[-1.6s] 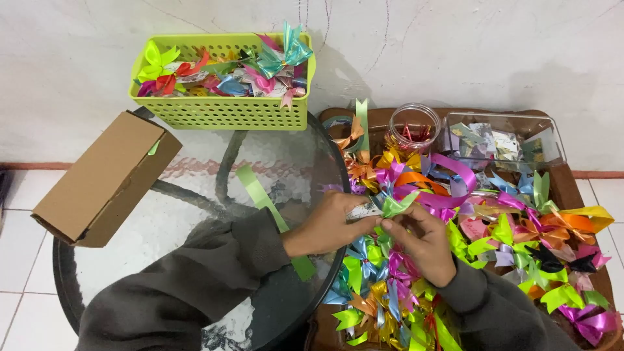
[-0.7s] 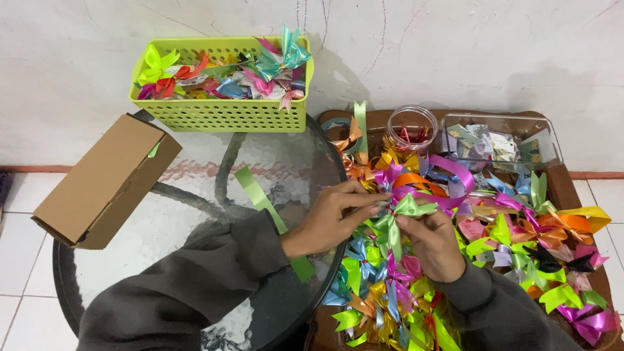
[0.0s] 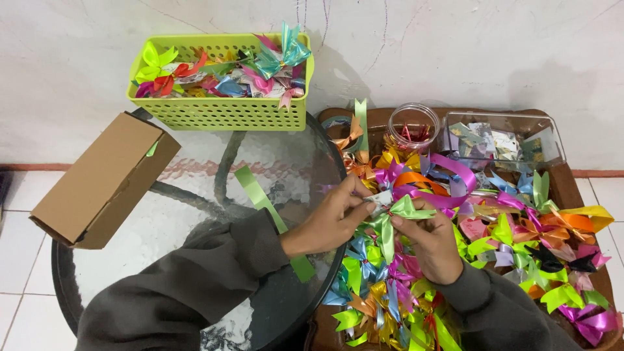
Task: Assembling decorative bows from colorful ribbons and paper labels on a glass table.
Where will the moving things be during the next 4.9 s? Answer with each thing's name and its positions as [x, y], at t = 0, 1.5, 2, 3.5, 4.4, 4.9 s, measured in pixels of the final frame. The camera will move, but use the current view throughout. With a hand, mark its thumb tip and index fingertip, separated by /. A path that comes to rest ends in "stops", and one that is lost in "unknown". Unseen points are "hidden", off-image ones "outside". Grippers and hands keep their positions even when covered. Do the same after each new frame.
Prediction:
white printed paper label: [379, 202] hidden hidden hidden [412, 222] [411, 225]
left hand: [370, 207]/[372, 200] [382, 214]/[390, 212] [383, 216]/[391, 213] [381, 212]/[390, 206] [384, 219]/[385, 213] [381, 215]/[382, 215]
right hand: [395, 219]/[399, 212] [399, 216]/[405, 203] [396, 217]/[403, 197] [396, 223]/[396, 219] [387, 222]/[392, 224] [387, 222]/[390, 225]

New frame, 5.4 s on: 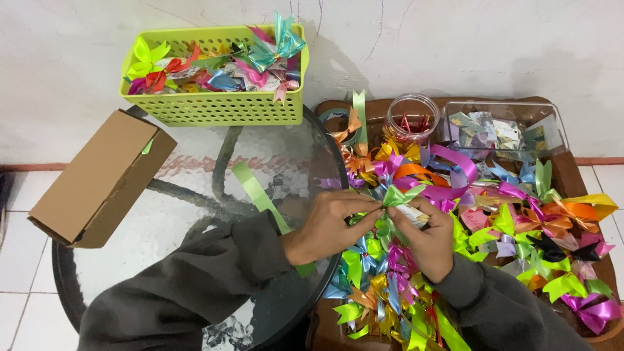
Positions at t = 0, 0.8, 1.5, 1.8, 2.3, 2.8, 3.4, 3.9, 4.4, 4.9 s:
light green ribbon bow: [394, 203] [395, 204] [393, 203] [393, 205] [393, 205] [393, 205] [391, 203] [391, 203] [383, 194] [375, 186]
white printed paper label: [413, 215] [415, 215] [409, 217] [411, 218] [411, 219] [411, 219] [408, 215] [407, 215] [396, 204] [392, 192]
left hand: [378, 210]/[384, 206] [382, 207]/[390, 207] [380, 209]/[382, 213] [381, 212]/[382, 216] [381, 212]/[382, 217] [381, 213]/[381, 215] [382, 209]/[383, 210] [384, 209]/[382, 211] [377, 199]/[374, 201] [368, 190]/[368, 193]
right hand: [390, 209]/[395, 214] [390, 209]/[393, 211] [385, 219]/[391, 219] [385, 219]/[389, 219] [387, 217]/[392, 216] [388, 218]/[392, 217] [390, 218]/[393, 209] [391, 216]/[395, 204] [397, 213]/[400, 190] [416, 195]/[407, 189]

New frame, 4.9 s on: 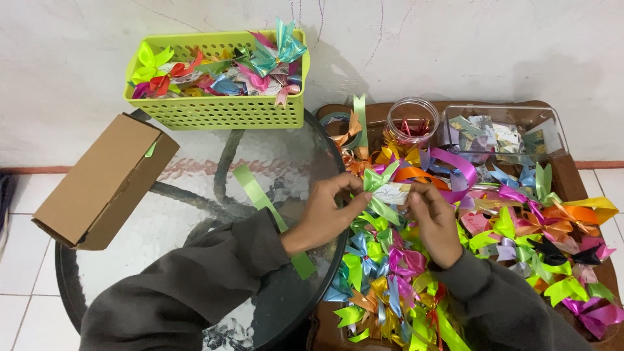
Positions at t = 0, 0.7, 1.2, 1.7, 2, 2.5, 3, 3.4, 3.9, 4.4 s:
light green ribbon bow: [375, 188] [377, 188] [379, 186] [378, 184] [357, 146] [230, 45] [145, 24] [148, 40] [146, 49] [146, 49]
white printed paper label: [392, 194] [387, 200] [386, 203] [387, 198] [369, 164] [250, 66] [169, 36] [162, 50] [166, 54] [166, 54]
left hand: [368, 192]/[368, 195] [370, 188]/[373, 187] [369, 190]/[372, 193] [369, 186]/[371, 192] [346, 151]/[351, 157] [220, 48]/[220, 44] [136, 26]/[139, 27] [146, 50]/[137, 37] [257, 73]/[257, 64] [369, 188]/[374, 187]
right hand: [416, 197]/[407, 191] [378, 218]/[390, 209] [382, 220]/[386, 204] [377, 219]/[385, 206] stops

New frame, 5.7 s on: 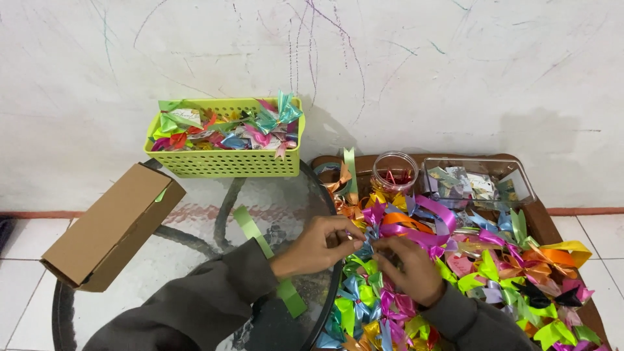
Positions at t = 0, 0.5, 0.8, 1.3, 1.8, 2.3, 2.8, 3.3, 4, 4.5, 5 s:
white printed paper label: hidden hidden hidden hidden hidden hidden [486, 176] [471, 153] [364, 227] [361, 216] [361, 217]
left hand: [362, 243]/[367, 243] [361, 248]/[367, 245] [362, 247]/[365, 247] [360, 247]/[365, 245] [362, 245]/[364, 246] [361, 245]/[364, 245] [361, 244]/[364, 246] [361, 245]/[365, 245] [359, 237]/[361, 230] [359, 221]/[357, 222] [359, 221]/[358, 223]
right hand: [375, 258]/[372, 245] [482, 181]/[483, 177] [496, 190]/[498, 186] [484, 191]/[488, 180] [485, 194]/[487, 175] [484, 194]/[493, 190] [490, 186]/[501, 185] [471, 174]/[474, 174] [382, 233]/[379, 230] [384, 218]/[377, 214] [384, 216]/[378, 209]

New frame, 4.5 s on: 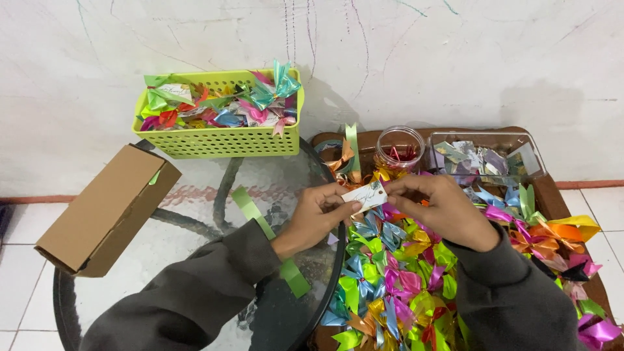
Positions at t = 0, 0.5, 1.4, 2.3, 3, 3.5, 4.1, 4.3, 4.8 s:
white printed paper label: [366, 197] [365, 198] [365, 211] [362, 211] [362, 212] [370, 206] [372, 194] stops
left hand: [363, 202]/[361, 203] [363, 202]/[362, 204] [362, 207]/[365, 205] [360, 204]/[364, 189] [362, 206]/[365, 193] [363, 207]/[367, 192] [360, 204]/[359, 193] [360, 205]/[359, 196] [361, 209]/[360, 201]
right hand: [390, 198]/[382, 194] [389, 196]/[383, 189] [382, 212]/[375, 206] [379, 204]/[372, 201] [374, 201]/[369, 201] [382, 197]/[376, 194] [383, 193]/[379, 180] stops

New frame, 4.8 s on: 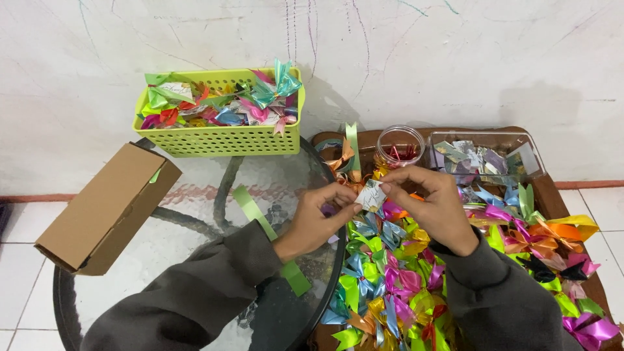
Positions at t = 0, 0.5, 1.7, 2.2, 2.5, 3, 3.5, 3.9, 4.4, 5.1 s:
white printed paper label: [371, 196] [374, 197] [368, 213] [370, 212] [363, 200] [354, 197] [350, 199] [351, 198] [347, 190] [326, 174]
magenta and blue ribbon bow bunch: hidden hidden hidden hidden hidden [381, 200] [384, 185] [393, 177] hidden hidden
left hand: [361, 207]/[361, 200] [361, 208]/[360, 202] [361, 207]/[366, 196] [365, 211]/[365, 195] [358, 203]/[351, 198] [348, 198]/[344, 200] [344, 200]/[339, 197] [346, 201]/[340, 201] [342, 191]/[336, 195] [318, 175]/[315, 174]
right hand: [383, 189]/[380, 182] [389, 189]/[382, 185] [382, 205]/[374, 191] [380, 202]/[374, 189] [385, 188]/[380, 179] [376, 226]/[373, 192] [383, 202]/[381, 193] [397, 195]/[394, 181] [386, 232]/[382, 225] [383, 230]/[377, 229]

